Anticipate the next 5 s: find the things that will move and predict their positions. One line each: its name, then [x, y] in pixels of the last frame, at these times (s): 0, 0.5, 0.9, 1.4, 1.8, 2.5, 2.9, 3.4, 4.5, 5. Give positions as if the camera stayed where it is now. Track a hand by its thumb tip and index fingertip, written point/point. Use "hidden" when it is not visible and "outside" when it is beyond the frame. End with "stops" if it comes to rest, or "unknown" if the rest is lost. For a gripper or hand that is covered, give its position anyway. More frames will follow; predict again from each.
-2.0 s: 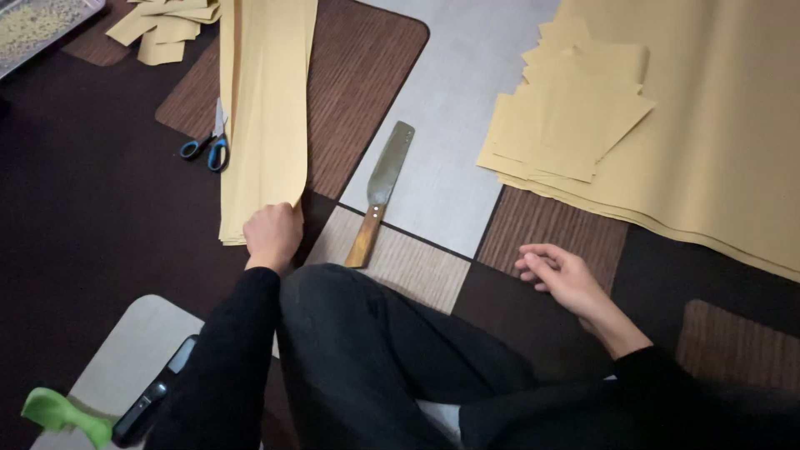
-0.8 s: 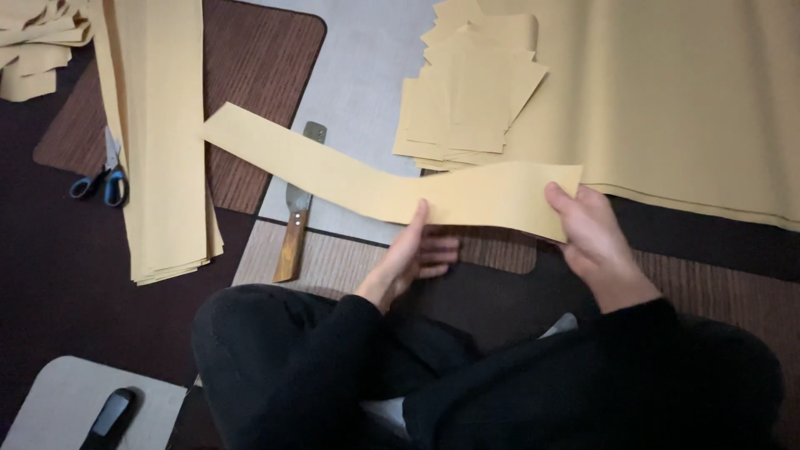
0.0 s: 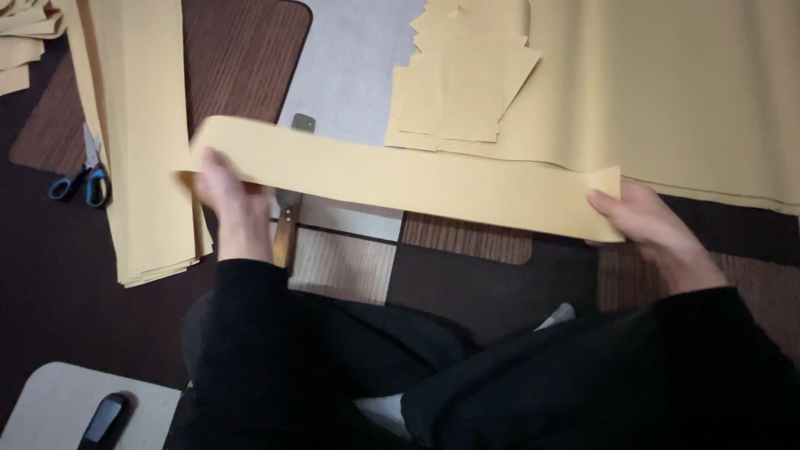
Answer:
yellow paper strip: [394, 177] [381, 190] [414, 212] [417, 214] [417, 215] [416, 216] [416, 214] [417, 214] [437, 213] [463, 209]
left hand: [217, 151]/[211, 145] [421, 187]/[425, 154] [444, 240]/[453, 208] [450, 243]/[452, 216] [449, 243]/[452, 217] [449, 243]/[453, 217] [448, 243]/[453, 217] [448, 242]/[452, 217] [451, 239]/[452, 210] [437, 228]/[437, 197]
right hand: [589, 196]/[582, 189] [511, 203]/[508, 206] [516, 214]/[514, 214] [509, 210]/[514, 215] [507, 219]/[513, 219] [508, 219]/[513, 218] [507, 219]/[513, 219] [508, 219]/[513, 219] [528, 211]/[532, 211] [554, 208]/[560, 207]

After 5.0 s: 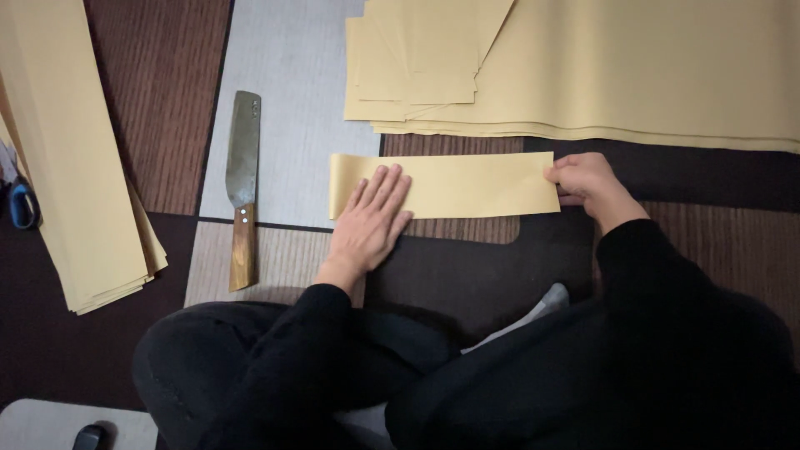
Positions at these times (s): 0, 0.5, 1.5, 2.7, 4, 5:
yellow paper strip: [442, 185] [444, 185] [466, 194] [474, 193] [475, 190] [473, 235]
left hand: [414, 214]/[411, 178] [360, 196]/[346, 166] [386, 208]/[377, 174] [391, 260]/[388, 219] [393, 284]/[394, 229] [390, 210]/[383, 200]
right hand: [544, 172]/[550, 169] [547, 175]/[549, 168] [499, 153]/[501, 131] [390, 208]/[389, 176] [382, 186]/[366, 161] [430, 219]/[434, 203]

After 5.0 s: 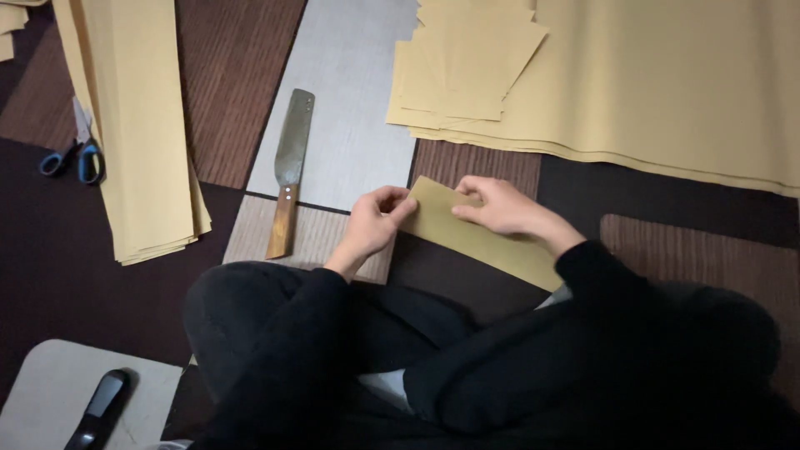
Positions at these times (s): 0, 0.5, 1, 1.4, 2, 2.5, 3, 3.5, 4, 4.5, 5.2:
yellow paper strip: [490, 233] [495, 230] [517, 214] [547, 199] [556, 184] [566, 180] [567, 179] [566, 179] [565, 179] [566, 179] [514, 201]
wooden-handled knife: [290, 172] [290, 172] [283, 172] [357, 138] [392, 154] [398, 164] [399, 161] [396, 160] [396, 161] [397, 160] [428, 174]
left hand: [418, 202]/[411, 195] [351, 190]/[336, 175] [292, 197]/[268, 184] [351, 175]/[329, 167] [381, 186]/[358, 181] [384, 195]/[366, 182] [385, 193]/[366, 181] [383, 192]/[366, 180] [383, 194]/[366, 180] [383, 193]/[366, 180] [415, 207]/[395, 187]
right hand: [453, 213]/[457, 201] [480, 218]/[485, 220] [503, 191]/[509, 192] [547, 174]/[548, 174] [565, 160]/[559, 165] [578, 153]/[575, 161] [578, 154]/[576, 160] [578, 153]/[571, 161] [577, 154]/[573, 163] [578, 153]/[571, 159] [515, 182]/[519, 186]

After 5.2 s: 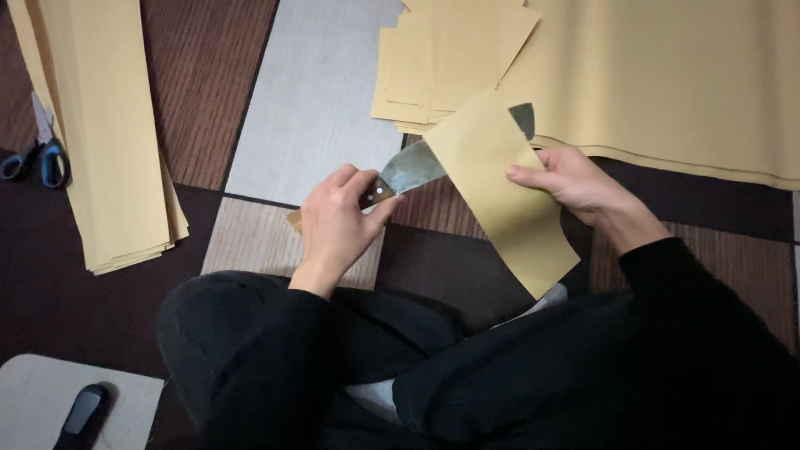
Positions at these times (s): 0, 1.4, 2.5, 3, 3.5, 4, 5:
yellow paper strip: [504, 194] [500, 199] [515, 196] [495, 208] [521, 197] [495, 208] [496, 213]
left hand: [400, 203]/[379, 182] [394, 204]/[374, 182] [382, 202]/[362, 179] [401, 210]/[383, 189] [380, 201]/[362, 180] [396, 208]/[381, 187] [398, 212]/[381, 187]
right hand: [505, 174]/[508, 178] [495, 185]/[499, 187] [521, 176]/[528, 180] [494, 194]/[499, 196] [520, 176]/[526, 181] [491, 195]/[496, 199] [493, 203]/[498, 206]

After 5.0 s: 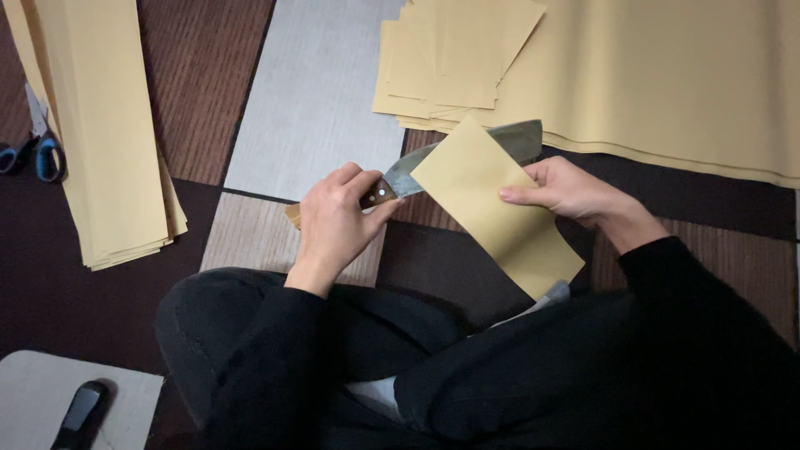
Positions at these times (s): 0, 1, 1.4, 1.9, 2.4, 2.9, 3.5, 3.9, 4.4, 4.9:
yellow paper strip: [498, 209] [498, 216] [503, 212] [505, 205] [496, 189] [450, 196] [390, 168] [433, 168] [429, 178] [434, 177]
wooden-handled knife: [415, 171] [412, 171] [404, 169] [328, 123] [288, 145] stops
left hand: [399, 207]/[381, 182] [394, 207]/[378, 183] [389, 203]/[371, 179] [326, 164]/[296, 141] [304, 171]/[265, 141] [410, 157]/[413, 170] [306, 145]/[312, 144] [433, 189]/[440, 151] [456, 216]/[446, 177] [405, 179]/[398, 147]
right hand: [494, 199]/[500, 201] [498, 207]/[503, 209] [501, 202]/[506, 205] [492, 186]/[491, 177] [486, 161]/[478, 146] [453, 164]/[451, 173] [482, 177]/[483, 170] [478, 170]/[478, 177] [474, 169]/[473, 178] [472, 175]/[475, 187]

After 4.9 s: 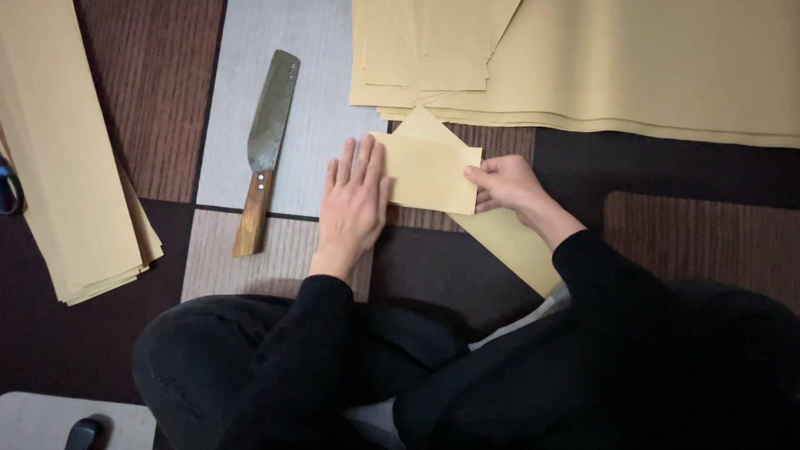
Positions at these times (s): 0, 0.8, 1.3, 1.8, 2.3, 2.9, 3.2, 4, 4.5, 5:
left hand: [389, 182]/[379, 146] [390, 189]/[380, 152] [391, 188]/[381, 153] [390, 188]/[381, 152] [392, 188]/[382, 153] [392, 188]/[381, 151] [391, 188]/[381, 152] [388, 186]/[381, 150] [386, 210]/[379, 172] [386, 231]/[381, 200]
right hand: [464, 167]/[468, 179] [467, 166]/[467, 179] [467, 166]/[467, 178] [468, 167]/[468, 178] [468, 166]/[469, 179] [468, 166]/[468, 179] [468, 165]/[468, 179] [390, 173]/[375, 147] [391, 178]/[382, 148] [389, 179]/[373, 150]

